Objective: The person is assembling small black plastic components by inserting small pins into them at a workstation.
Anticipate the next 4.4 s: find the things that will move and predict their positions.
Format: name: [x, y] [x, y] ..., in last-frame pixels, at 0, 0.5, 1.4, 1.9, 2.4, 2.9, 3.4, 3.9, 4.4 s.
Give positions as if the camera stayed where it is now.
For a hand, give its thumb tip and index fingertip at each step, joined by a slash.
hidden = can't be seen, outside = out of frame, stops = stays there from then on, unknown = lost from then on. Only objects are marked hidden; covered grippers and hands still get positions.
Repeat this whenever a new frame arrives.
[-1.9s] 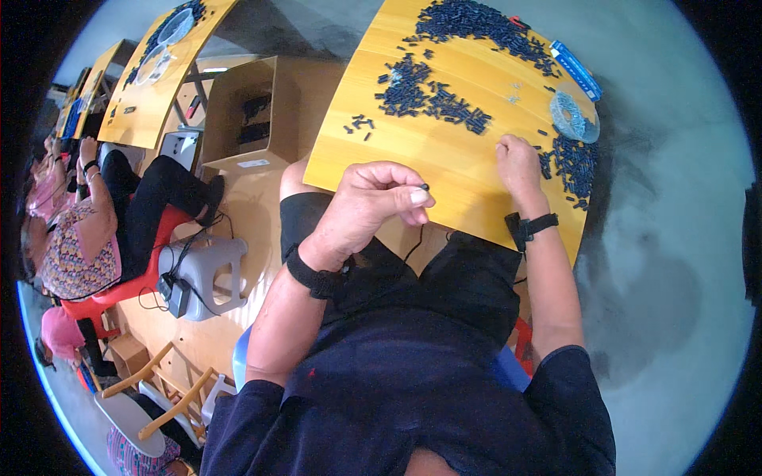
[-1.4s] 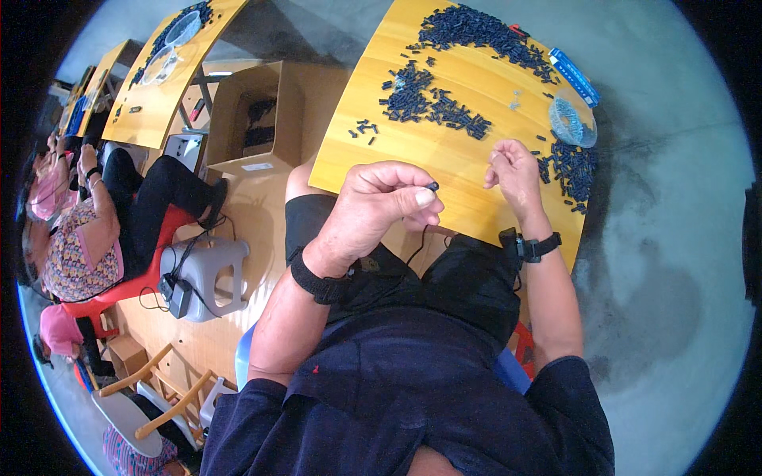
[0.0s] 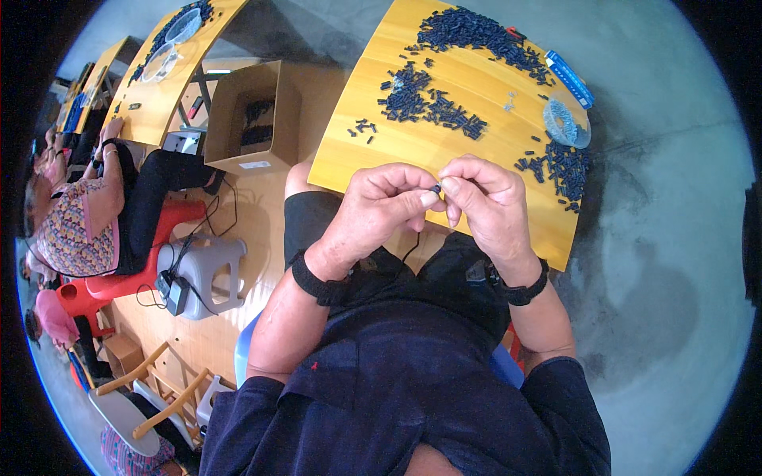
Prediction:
small black plastic sleeve: [435, 189] [434, 190] [432, 190] [430, 188] [429, 187] [420, 185] [420, 180] [425, 181] [429, 188]
small metal pin: [441, 183] [439, 186] [436, 187] [433, 186] [431, 185] [422, 184] [422, 179] [428, 181] hidden
small black plastic cap: hidden hidden hidden hidden hidden hidden [441, 131] [447, 166] [437, 187]
left hand: [430, 193]/[436, 190] [429, 195]/[434, 191] [429, 195]/[434, 191] [427, 196]/[434, 194] [426, 191]/[429, 191] [417, 189]/[421, 187] [416, 184]/[421, 181] [420, 187]/[426, 181] [422, 193]/[428, 192]
right hand: [450, 180]/[442, 180] [451, 179]/[440, 184] [441, 195]/[440, 186] [438, 202]/[434, 192] [456, 151]/[454, 147] [436, 126]/[443, 129] [444, 134]/[445, 138] [460, 162]/[451, 162] [450, 181]/[443, 186]

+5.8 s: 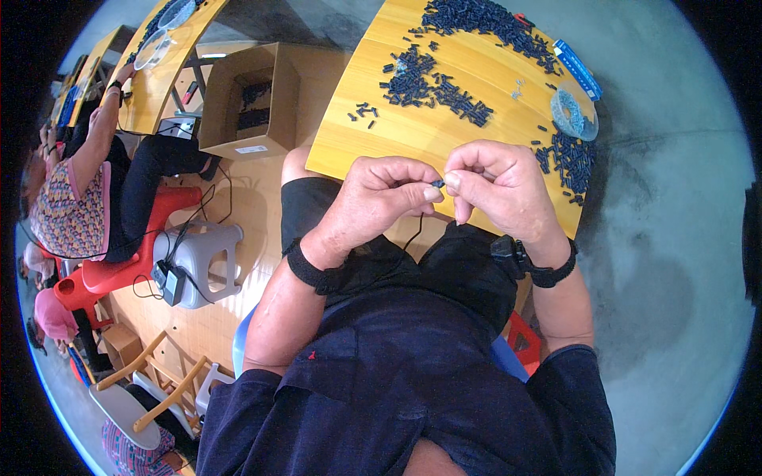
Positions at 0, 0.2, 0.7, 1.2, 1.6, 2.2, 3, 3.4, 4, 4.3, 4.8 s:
small black plastic sleeve: [436, 184] [436, 183] [438, 177] [448, 176] [457, 175] hidden hidden hidden hidden [502, 164] hidden
small black plastic cap: [443, 182] [442, 180] [443, 174] [453, 172] [462, 170] hidden hidden hidden hidden [504, 164] hidden
left hand: [435, 191]/[438, 185] [436, 191]/[439, 184] [439, 181]/[443, 177] [450, 179]/[458, 172] [454, 186]/[458, 175] [457, 210]/[473, 196] [446, 222]/[463, 209] [435, 214]/[449, 202] [428, 205]/[438, 191] [411, 189]/[411, 170] [398, 185]/[397, 177]
right hand: [451, 176]/[450, 181] [451, 176]/[452, 183] [452, 164]/[448, 172] [462, 160]/[460, 165] [490, 142]/[464, 200] [466, 175]/[409, 191] [443, 190]/[452, 236] [428, 182]/[438, 227] [441, 172]/[422, 211] [491, 167]/[506, 173] [483, 134]/[488, 130]

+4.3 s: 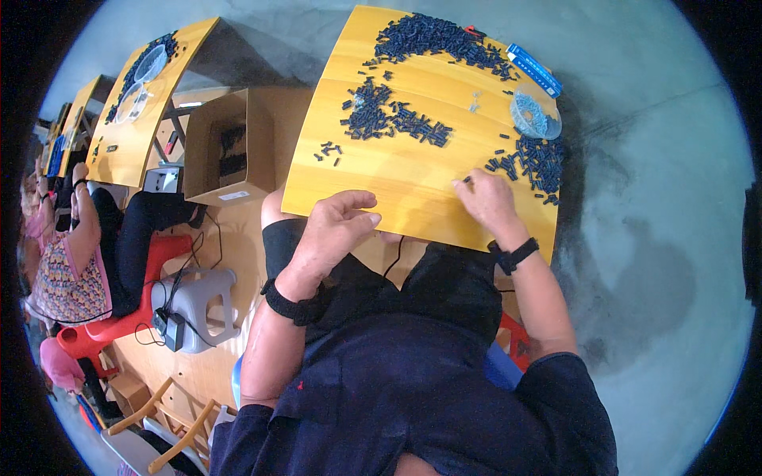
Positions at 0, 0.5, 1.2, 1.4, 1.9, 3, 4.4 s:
small black plastic sleeve: hidden hidden hidden [431, 150] [431, 150] [390, 202] [372, 196]
left hand: [376, 219]/[375, 201] [365, 217]/[365, 209] [365, 220]/[365, 214] [365, 221]/[366, 215] [368, 224]/[369, 218] [390, 210]/[394, 199] [371, 203]/[375, 196]
right hand: [456, 184]/[473, 187] [444, 153]/[449, 148] [435, 149]/[440, 149] [438, 153]/[440, 152] [436, 152]/[438, 150] [399, 213]/[394, 212] [455, 142]/[455, 145]

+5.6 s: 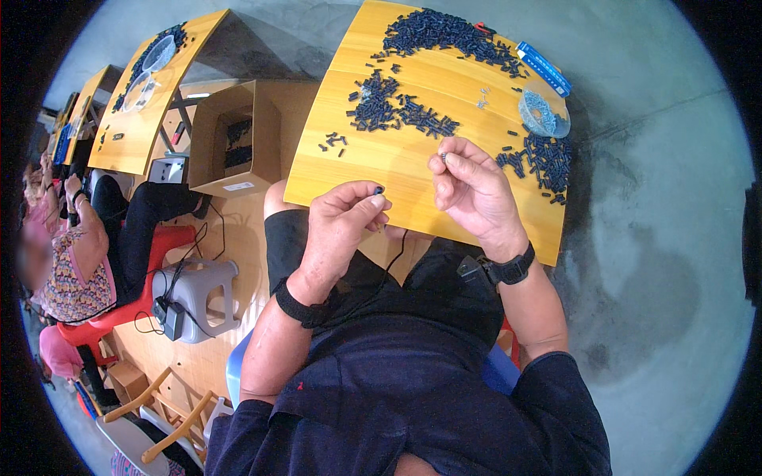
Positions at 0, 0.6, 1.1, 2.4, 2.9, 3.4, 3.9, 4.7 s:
small black plastic sleeve: [377, 190] [380, 188] [401, 194] [404, 210] [403, 203] [404, 222] [398, 204] [390, 198]
small metal pin: [442, 156] [439, 160] [432, 174] [406, 208] [405, 202] [403, 202] [401, 203] [392, 197]
left hand: [377, 197]/[382, 193] [378, 196]/[384, 191] [397, 204]/[403, 193] [406, 216]/[411, 213] [402, 212]/[408, 205] [404, 226]/[411, 221] [396, 213]/[403, 206] [386, 207]/[394, 198]
right hand: [459, 155]/[449, 148] [456, 161]/[442, 151] [448, 165]/[436, 172] [410, 200]/[414, 201] [416, 206]/[414, 200] [415, 227]/[411, 222] [425, 183]/[420, 183] [438, 135]/[445, 139]

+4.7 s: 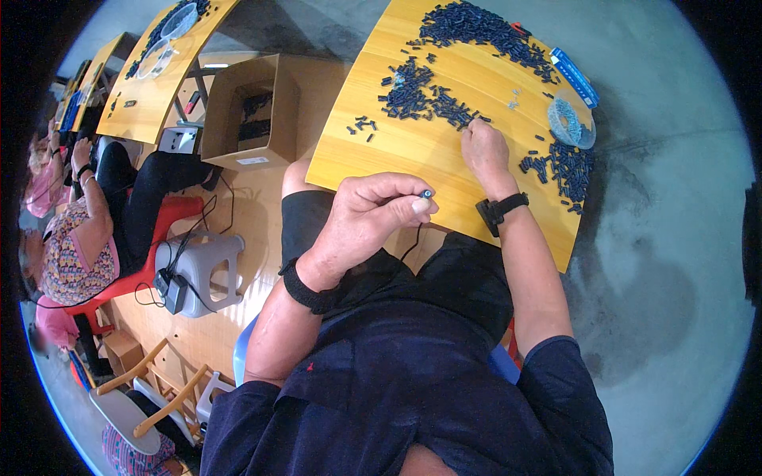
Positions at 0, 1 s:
small metal pin: [429, 193] [427, 177]
left hand: [423, 202]/[429, 194] [417, 183]/[433, 182]
right hand: [467, 131]/[472, 135] [455, 180]/[450, 168]

